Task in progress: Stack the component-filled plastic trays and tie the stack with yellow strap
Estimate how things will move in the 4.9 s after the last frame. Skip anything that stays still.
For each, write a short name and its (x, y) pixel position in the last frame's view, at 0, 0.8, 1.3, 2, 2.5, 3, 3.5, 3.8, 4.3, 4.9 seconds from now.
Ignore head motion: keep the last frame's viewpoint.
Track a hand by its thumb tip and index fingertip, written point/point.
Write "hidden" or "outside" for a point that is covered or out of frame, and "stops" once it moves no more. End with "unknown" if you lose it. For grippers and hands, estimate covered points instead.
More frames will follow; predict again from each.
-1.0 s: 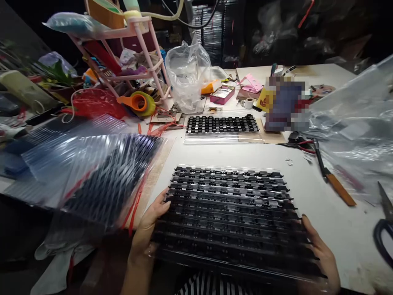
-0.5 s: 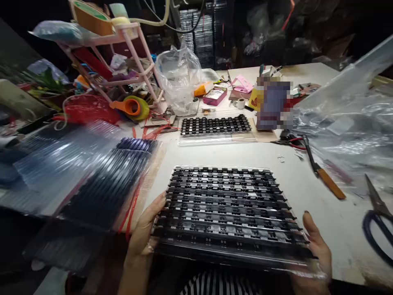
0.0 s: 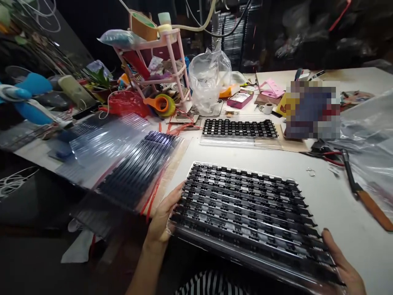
clear ribbed plastic component tray: (246, 215) (251, 211) (250, 208) (247, 205) (241, 201) (241, 196) (242, 196) (247, 200) (244, 196) (245, 192)
left hand: (183, 190)/(188, 179) (185, 198)/(182, 183) (111, 208)/(88, 203) (176, 206)/(176, 194) (167, 189)/(171, 179) (180, 192)/(182, 178) (181, 192)/(185, 180) (182, 191)/(185, 182) (181, 189)/(187, 180) (176, 192)/(185, 183)
right hand: (317, 232)/(307, 226) (336, 242)/(320, 222) (332, 235)/(312, 218) (317, 228)/(307, 215) (313, 224)/(310, 219) (335, 229)/(320, 215) (318, 231)/(318, 217) (326, 237)/(314, 218) (319, 229)/(308, 211) (324, 229)/(313, 212)

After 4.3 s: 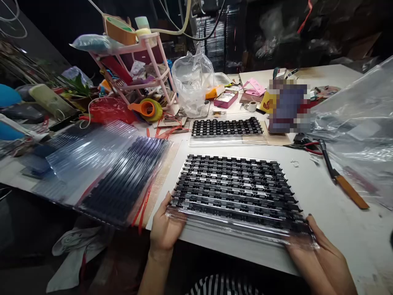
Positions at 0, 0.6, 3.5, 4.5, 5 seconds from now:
clear ribbed plastic component tray: (235, 193) (235, 190) (240, 191) (230, 185) (230, 185)
right hand: (305, 216)/(294, 200) (308, 216)/(298, 201) (298, 220)/(287, 203) (308, 223)/(301, 206) (310, 223)/(305, 207)

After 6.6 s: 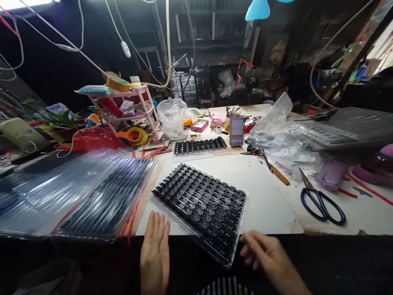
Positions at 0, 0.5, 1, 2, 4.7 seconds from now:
clear ribbed plastic component tray: (201, 205) (202, 208) (207, 194) (204, 193) (207, 198)
left hand: (160, 224)/(154, 212) (174, 205)/(168, 191) (201, 168)/(200, 157) (164, 186)/(163, 182) (108, 243)/(97, 240)
right hand: (243, 233)/(238, 245) (241, 207)/(233, 201) (193, 288)/(179, 251) (249, 183)/(245, 178) unknown

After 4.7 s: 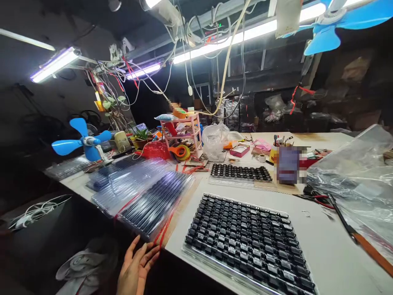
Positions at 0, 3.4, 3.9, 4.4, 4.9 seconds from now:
clear ribbed plastic component tray: (132, 184) (235, 237) (239, 234) stops
left hand: (148, 243)/(141, 234) (178, 217)/(182, 207) (186, 208)/(188, 209) (195, 211)/(197, 203) (198, 210)/(196, 203)

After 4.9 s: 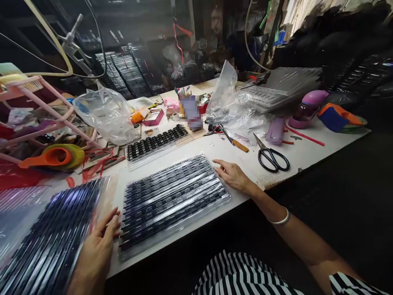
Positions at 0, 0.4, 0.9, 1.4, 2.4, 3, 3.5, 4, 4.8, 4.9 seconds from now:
clear ribbed plastic component tray: (172, 201) (172, 201) (172, 201) (172, 201) (182, 215) (162, 216) (176, 204) (174, 197) (181, 188) (183, 166)
clear ribbed plastic component tray: (172, 198) (174, 197) (173, 197) (175, 196) (183, 211) (164, 208) (177, 207) (178, 200) (179, 195) (179, 195)
left hand: (120, 215)/(119, 208) (132, 215)/(129, 204) (179, 190)/(169, 174) (182, 192)/(171, 174) (127, 247)/(129, 222) unknown
right hand: (215, 167)/(212, 161) (216, 175)/(203, 167) (181, 187)/(177, 171) (180, 196)/(177, 173) (225, 192)/(212, 182) (230, 174)/(218, 169) (212, 172)/(214, 168) (212, 171)/(212, 163) (214, 161)/(212, 147) (224, 152)/(218, 143)

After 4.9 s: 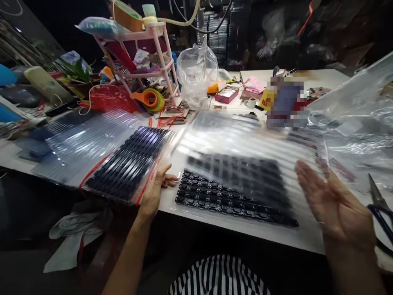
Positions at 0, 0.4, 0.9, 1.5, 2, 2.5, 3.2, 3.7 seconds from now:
clear ribbed plastic component tray: (249, 160) (310, 156) (346, 119) (318, 114) (275, 148) (247, 154) (236, 186) (233, 184)
left hand: (161, 172)/(170, 165) (180, 172)/(180, 163) (191, 163)/(187, 150) (190, 168)/(186, 156) (176, 164)/(177, 156) (171, 174)/(173, 162) (182, 177)/(180, 168) (215, 178)/(210, 158)
right hand: (328, 178)/(320, 161) (347, 196)/(337, 178) (352, 194)/(345, 183) (351, 194)/(344, 184) (340, 187)/(346, 166) (313, 177)/(315, 153) (292, 182)/(294, 171) (241, 187)/(241, 162)

